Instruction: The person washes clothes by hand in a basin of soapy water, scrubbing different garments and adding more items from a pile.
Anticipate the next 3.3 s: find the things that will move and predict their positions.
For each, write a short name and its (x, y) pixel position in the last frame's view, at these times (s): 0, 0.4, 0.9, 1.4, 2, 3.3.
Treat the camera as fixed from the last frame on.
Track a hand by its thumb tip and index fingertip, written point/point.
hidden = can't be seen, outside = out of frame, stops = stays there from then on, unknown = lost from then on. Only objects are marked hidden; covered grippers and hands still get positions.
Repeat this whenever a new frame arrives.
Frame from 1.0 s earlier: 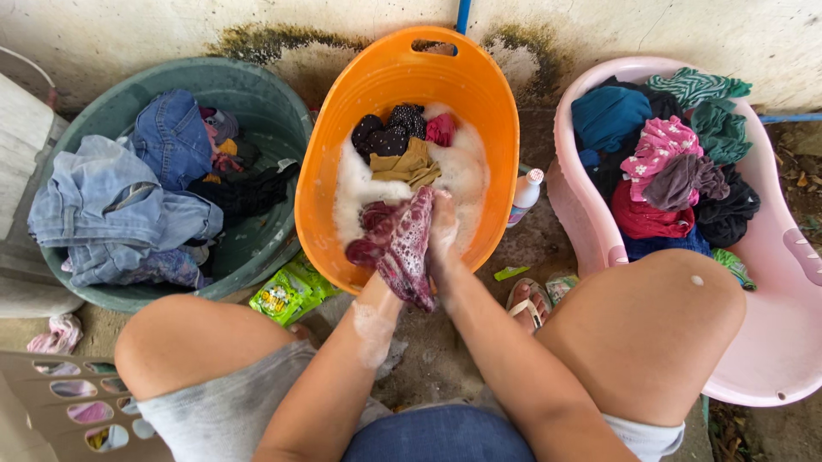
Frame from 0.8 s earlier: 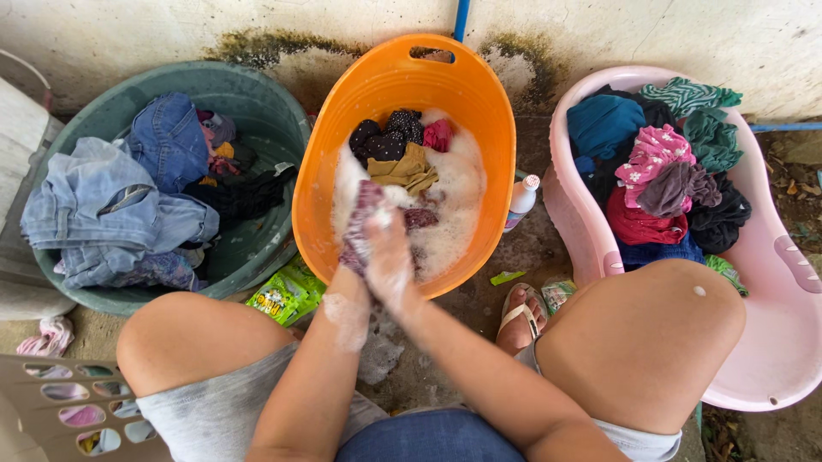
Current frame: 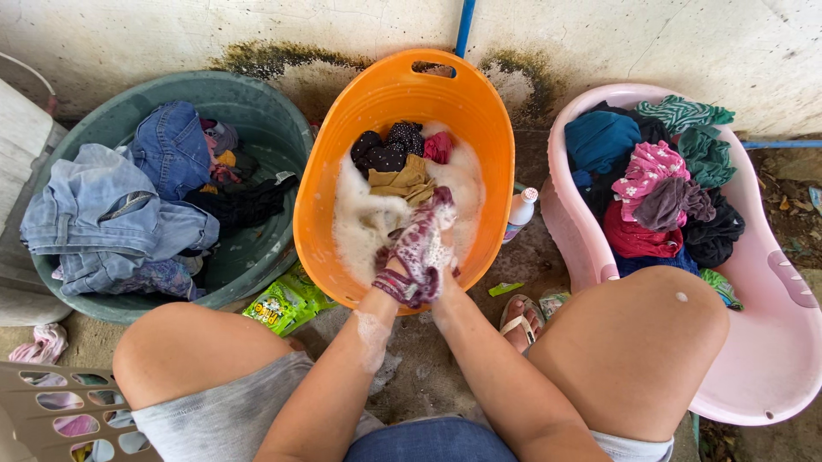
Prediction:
maroon soapy garment: (417, 250) (379, 232) (385, 245) (417, 230) (400, 224) (407, 223)
left hand: (432, 223)/(435, 224) (403, 212)/(408, 213) (405, 211)/(409, 210) (415, 210)/(424, 211) (417, 220)/(426, 219) (414, 209)/(421, 219)
right hand: (436, 212)/(417, 210) (358, 242)/(364, 215) (411, 203)/(411, 196) (415, 214)/(403, 197) (397, 210)/(402, 193) (426, 225)/(425, 189)

